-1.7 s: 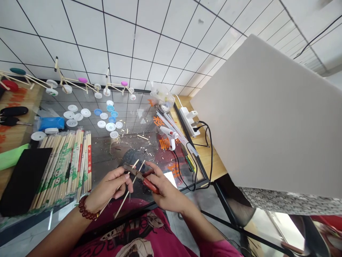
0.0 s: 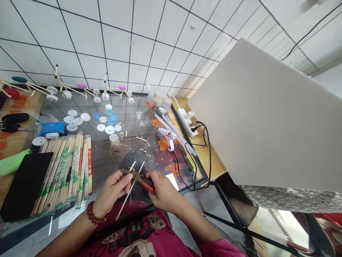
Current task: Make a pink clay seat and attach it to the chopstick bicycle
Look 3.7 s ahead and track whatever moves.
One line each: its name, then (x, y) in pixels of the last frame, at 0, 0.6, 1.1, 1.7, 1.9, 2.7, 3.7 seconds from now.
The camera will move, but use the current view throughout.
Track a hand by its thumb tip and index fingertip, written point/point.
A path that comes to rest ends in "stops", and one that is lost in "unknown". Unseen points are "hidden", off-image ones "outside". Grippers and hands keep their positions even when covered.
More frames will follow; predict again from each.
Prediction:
red-handled pliers: (142, 182) (144, 183) (143, 180) (140, 177) (140, 177) (138, 174) (142, 168)
wooden chopstick: (118, 188) (120, 185) (120, 185) (117, 185) (116, 185) (112, 190) (111, 194)
left hand: (134, 173)/(130, 182) (132, 178)/(125, 195) (132, 174)/(128, 189) (131, 173)/(131, 180) (131, 172)/(131, 180) (129, 171)/(129, 177) (127, 167)/(130, 172)
right hand: (151, 191)/(144, 178) (155, 194)/(145, 176) (151, 190)/(145, 178) (149, 187)/(145, 180) (149, 186)/(145, 180) (143, 182)/(142, 180) (142, 177)/(148, 169)

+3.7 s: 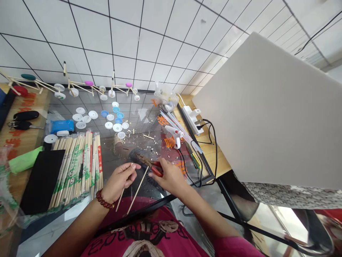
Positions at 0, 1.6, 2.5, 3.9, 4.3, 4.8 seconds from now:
red-handled pliers: (151, 166) (149, 187) (141, 179) (150, 169) (145, 148) (141, 151)
wooden chopstick: (123, 190) (126, 195) (129, 195) (129, 174) (123, 171) (128, 174)
left hand: (138, 164)/(140, 169) (132, 163)/(140, 172) (141, 167)/(144, 173) (134, 165)/(137, 166) (128, 160)/(129, 158) (130, 160)/(131, 159)
right hand: (151, 174)/(156, 166) (121, 159)/(117, 156) (150, 188)/(147, 176) (156, 183)/(151, 181) (143, 160)/(144, 159) (136, 159)/(136, 162)

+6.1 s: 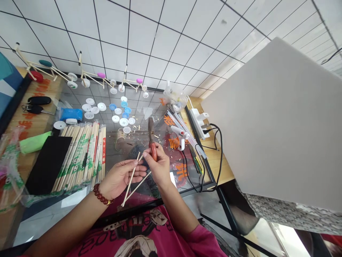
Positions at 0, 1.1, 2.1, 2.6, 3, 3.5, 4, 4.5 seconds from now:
right hand: (144, 153)/(144, 153) (142, 156)/(142, 158) (142, 156)/(141, 160) (146, 154)/(145, 155) (144, 152)/(144, 153) (143, 153)/(143, 154) (141, 156)/(142, 155) (143, 155)/(143, 157)

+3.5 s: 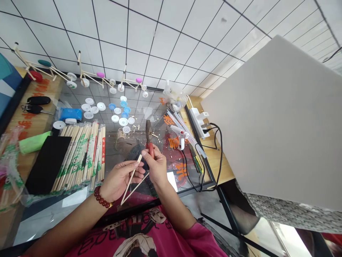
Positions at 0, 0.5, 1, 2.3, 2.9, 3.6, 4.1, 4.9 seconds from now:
wooden chopstick: (131, 179) (131, 181) (131, 181) (132, 176) (133, 174) stops

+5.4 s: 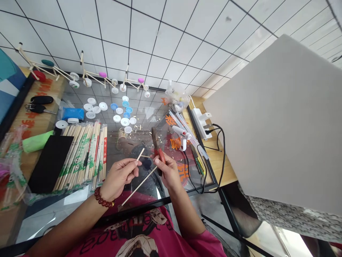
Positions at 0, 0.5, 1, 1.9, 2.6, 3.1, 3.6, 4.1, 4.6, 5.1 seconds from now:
red-handled pliers: (157, 150) (152, 166) (150, 171) (151, 170) (149, 169) (148, 168) (148, 167) stops
left hand: (140, 162)/(141, 165) (137, 158)/(139, 162) (139, 161)/(138, 168) (138, 165)/(138, 176) (137, 163)/(136, 174) (136, 163)/(133, 175) (136, 162)/(133, 173) (137, 159)/(132, 172) (136, 159)/(134, 170) (136, 158)/(134, 168)
right hand: (154, 160)/(154, 161) (156, 186)/(155, 182) (157, 190)/(151, 187) (156, 181)/(150, 168) (156, 180)/(151, 171) (155, 178)/(152, 170) (154, 178)/(152, 169) (154, 176)/(151, 169) stops

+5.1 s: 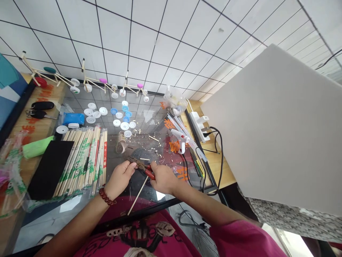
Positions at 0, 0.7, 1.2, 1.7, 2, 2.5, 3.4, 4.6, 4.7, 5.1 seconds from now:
red-handled pliers: (146, 170) (156, 161) (166, 175) (168, 175) (161, 173) (159, 173) (150, 178) (148, 179) (148, 179) (146, 178)
wooden chopstick: (127, 171) (128, 169) (64, 94) (91, 120) (107, 135) (134, 161) (134, 168) stops
short chopstick piece: hidden (78, 105) (78, 105) (113, 132) (128, 143) (124, 151) stops
left hand: (136, 162)/(134, 172) (135, 159)/(137, 161) (83, 94)/(61, 97) unknown
right hand: (153, 179)/(151, 171) (157, 177)/(154, 165) (161, 185)/(159, 174) (164, 184)/(162, 174) (158, 187)/(155, 175) (160, 189)/(156, 166) (157, 194)/(151, 167) (154, 192)/(148, 173) (153, 191)/(148, 175) (153, 188)/(149, 178)

